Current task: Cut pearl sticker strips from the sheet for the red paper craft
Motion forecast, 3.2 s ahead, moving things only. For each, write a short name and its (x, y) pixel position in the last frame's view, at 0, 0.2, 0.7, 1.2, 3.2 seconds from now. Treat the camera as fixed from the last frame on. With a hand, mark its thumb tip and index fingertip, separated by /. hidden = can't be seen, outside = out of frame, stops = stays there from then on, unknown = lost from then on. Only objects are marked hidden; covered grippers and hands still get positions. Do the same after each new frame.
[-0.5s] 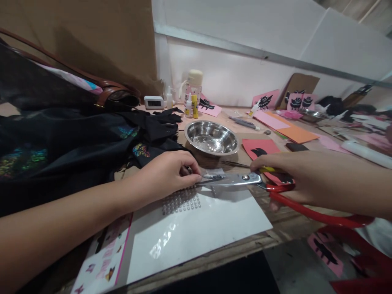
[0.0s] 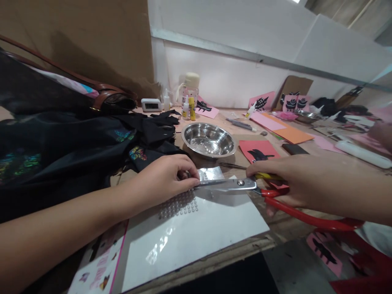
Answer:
scissors with red and yellow handles: (254, 187) (253, 191) (255, 210) (226, 209) (226, 209)
red paper craft with black cutout: (261, 156) (261, 156) (261, 156) (293, 160) (245, 160)
clear pearl sticker sheet: (184, 199) (182, 200) (177, 198) (175, 193) (175, 193)
left hand: (199, 181)/(198, 185) (198, 181)/(197, 184) (193, 165)/(188, 171) (191, 158)/(181, 166) (186, 132)/(178, 143)
right hand: (273, 189)/(249, 182) (270, 192)/(247, 187) (272, 220)/(246, 196) (276, 155)/(259, 144) (288, 163)/(292, 153)

